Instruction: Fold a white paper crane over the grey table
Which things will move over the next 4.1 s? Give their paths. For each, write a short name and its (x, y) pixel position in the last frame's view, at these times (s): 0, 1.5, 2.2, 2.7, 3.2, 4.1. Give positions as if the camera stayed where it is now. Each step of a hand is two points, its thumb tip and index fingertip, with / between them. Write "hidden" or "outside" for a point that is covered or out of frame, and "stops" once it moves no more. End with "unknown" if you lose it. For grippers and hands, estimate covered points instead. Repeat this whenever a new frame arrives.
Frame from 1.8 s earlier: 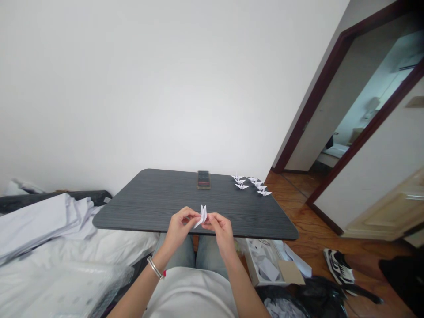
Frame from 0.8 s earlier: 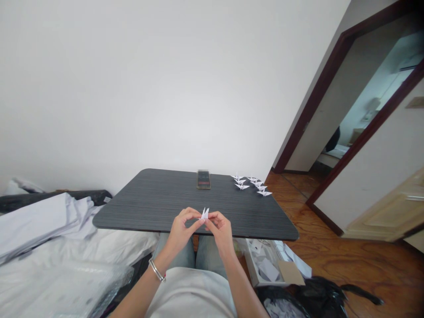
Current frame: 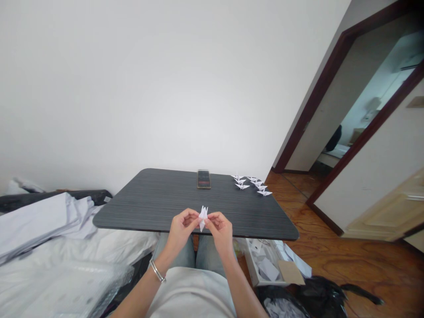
left hand: (203, 220)/(200, 219) (201, 219)/(204, 222) (203, 223)/(203, 222) (204, 224)/(203, 222) (203, 222)/(201, 220) (196, 212)/(197, 211)
right hand: (206, 220)/(207, 219) (207, 223)/(205, 223) (206, 218)/(206, 219) (204, 221)/(203, 222) (205, 221)/(203, 222) (215, 215)/(211, 213)

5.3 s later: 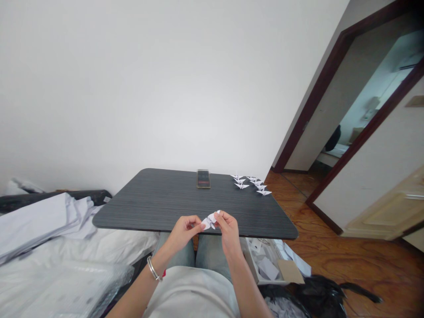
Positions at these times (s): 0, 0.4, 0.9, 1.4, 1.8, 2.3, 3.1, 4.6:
left hand: (206, 225)/(201, 233) (206, 226)/(201, 233) (206, 227)/(201, 234) (207, 227)/(201, 233) (202, 218)/(200, 227) (205, 220)/(208, 219) (202, 219)/(198, 225) (203, 221)/(206, 223)
right hand: (215, 213)/(215, 222) (217, 213)/(217, 222) (218, 211)/(218, 221) (218, 212)/(219, 222) (215, 214)/(219, 223) (210, 217)/(214, 226) (211, 214)/(212, 226) (208, 219)/(207, 222)

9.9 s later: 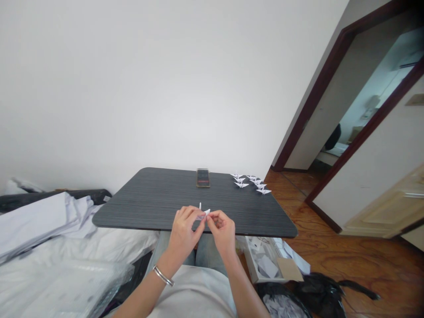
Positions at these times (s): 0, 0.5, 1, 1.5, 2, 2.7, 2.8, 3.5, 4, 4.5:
left hand: (204, 218)/(206, 217) (205, 217)/(205, 219) (204, 217)/(204, 218) (204, 217)/(206, 218) (204, 218)/(207, 221) (193, 211)/(203, 207) (194, 212)/(204, 207) (204, 223)/(206, 225) (204, 225)/(208, 227) (204, 227)/(209, 230)
right hand: (209, 217)/(207, 219) (209, 217)/(206, 217) (208, 216)/(205, 216) (208, 217)/(206, 217) (209, 217)/(207, 218) (211, 215)/(211, 217) (211, 216)/(212, 216) (215, 217)/(213, 219) (216, 222)/(213, 226) (215, 222)/(214, 225)

